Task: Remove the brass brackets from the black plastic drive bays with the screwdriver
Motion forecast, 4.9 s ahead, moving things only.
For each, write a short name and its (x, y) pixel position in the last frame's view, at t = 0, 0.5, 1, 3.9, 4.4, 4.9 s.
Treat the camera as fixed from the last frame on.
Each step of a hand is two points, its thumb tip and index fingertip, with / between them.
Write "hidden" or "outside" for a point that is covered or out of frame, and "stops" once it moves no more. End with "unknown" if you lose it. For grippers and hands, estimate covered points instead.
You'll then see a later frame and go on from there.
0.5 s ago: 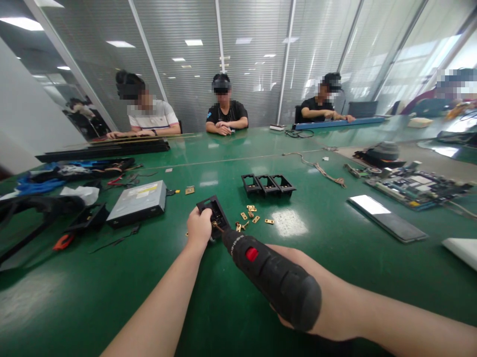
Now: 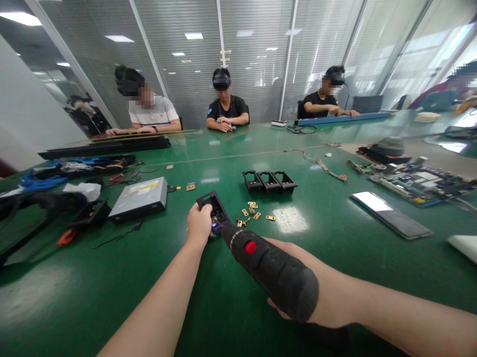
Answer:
black cordless screwdriver with red switch: (268, 268) (266, 279) (269, 275) (270, 266) stops
right hand: (269, 318)/(241, 267) (270, 332)/(238, 277) (272, 333)/(277, 302) (274, 328)/(279, 303) (274, 328)/(280, 303) (277, 335)/(281, 301)

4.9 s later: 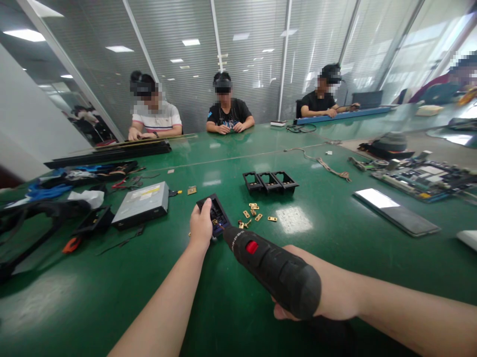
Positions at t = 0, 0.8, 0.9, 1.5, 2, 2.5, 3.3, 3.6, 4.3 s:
left hand: (208, 199)/(211, 206) (215, 201)/(213, 204) (216, 202)/(214, 204) (214, 208)/(212, 206) stops

